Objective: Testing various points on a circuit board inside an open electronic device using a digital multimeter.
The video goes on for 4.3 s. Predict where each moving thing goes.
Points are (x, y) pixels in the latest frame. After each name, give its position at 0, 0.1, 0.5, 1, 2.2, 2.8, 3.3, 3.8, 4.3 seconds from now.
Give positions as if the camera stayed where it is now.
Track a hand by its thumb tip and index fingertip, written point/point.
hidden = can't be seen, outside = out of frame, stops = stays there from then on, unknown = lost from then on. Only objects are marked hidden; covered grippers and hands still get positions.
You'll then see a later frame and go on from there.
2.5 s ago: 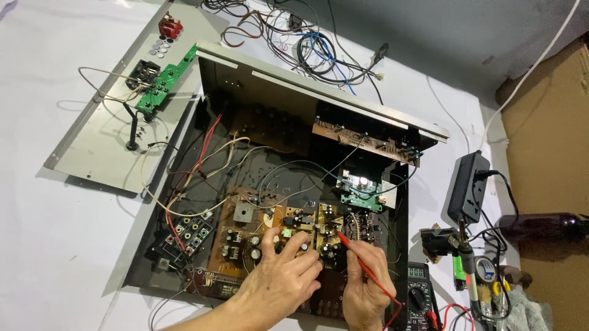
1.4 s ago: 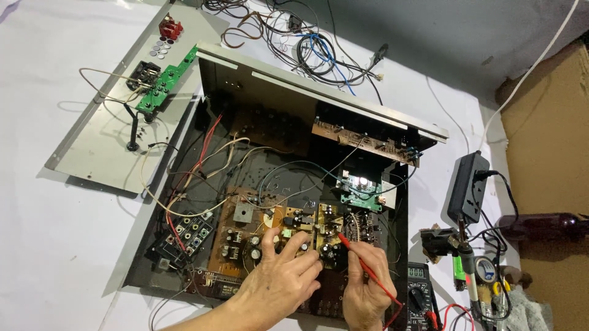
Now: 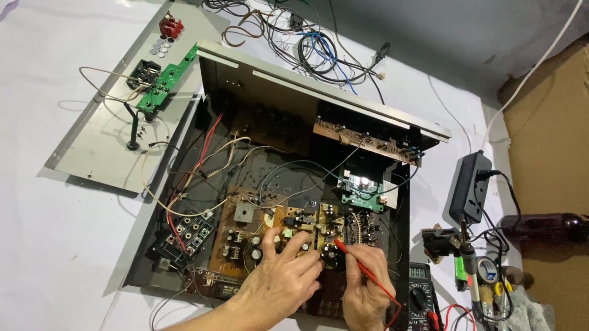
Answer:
right hand: (351, 257)/(348, 247) (350, 257)/(347, 247) (347, 256)/(345, 247) (348, 256)/(345, 248) (352, 258)/(350, 249) (351, 257)/(350, 248) (349, 257)/(348, 247) (353, 256)/(350, 248) (364, 263)/(354, 258)

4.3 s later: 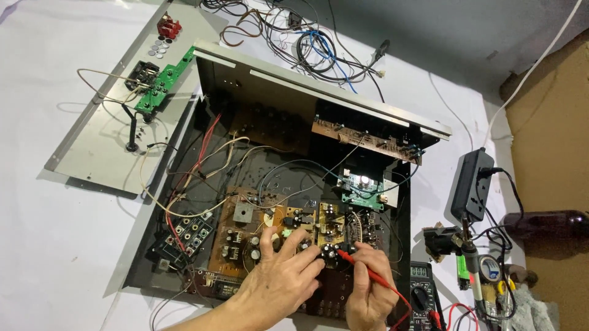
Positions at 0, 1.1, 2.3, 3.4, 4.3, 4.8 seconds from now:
red multimeter probe: (364, 269) (358, 266) (358, 263) (356, 264) (354, 263) (351, 262)
right hand: (364, 262)/(354, 258) (357, 261)/(350, 255) (352, 258)/(348, 249) (349, 257)/(345, 248) (345, 255)/(342, 247) (343, 256)/(341, 248)

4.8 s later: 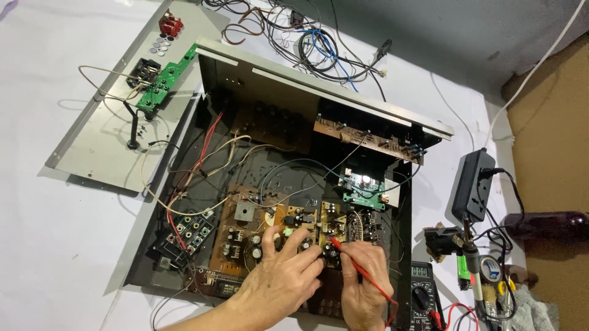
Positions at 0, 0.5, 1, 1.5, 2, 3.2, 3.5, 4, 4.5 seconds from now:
red multimeter probe: (352, 261) (355, 263) (358, 277) (352, 277) (350, 277) (364, 272) (359, 270) stops
right hand: (344, 255)/(342, 247) (346, 255)/(344, 246) (361, 269)/(349, 268) (347, 268)/(338, 265) (344, 268)/(335, 267) (359, 268)/(352, 261) (355, 265)/(350, 258) stops

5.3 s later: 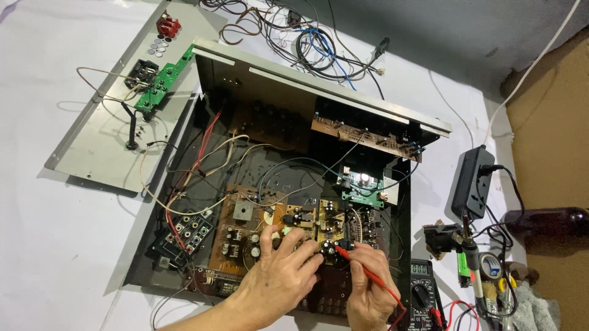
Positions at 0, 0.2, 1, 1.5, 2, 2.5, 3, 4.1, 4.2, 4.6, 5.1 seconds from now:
right hand: (357, 262)/(351, 253) (357, 261)/(350, 254) (360, 260)/(352, 254) (358, 261)/(351, 253) (358, 260)/(351, 254) (360, 259)/(351, 253) (361, 259)/(353, 252) (346, 255)/(345, 246) stops

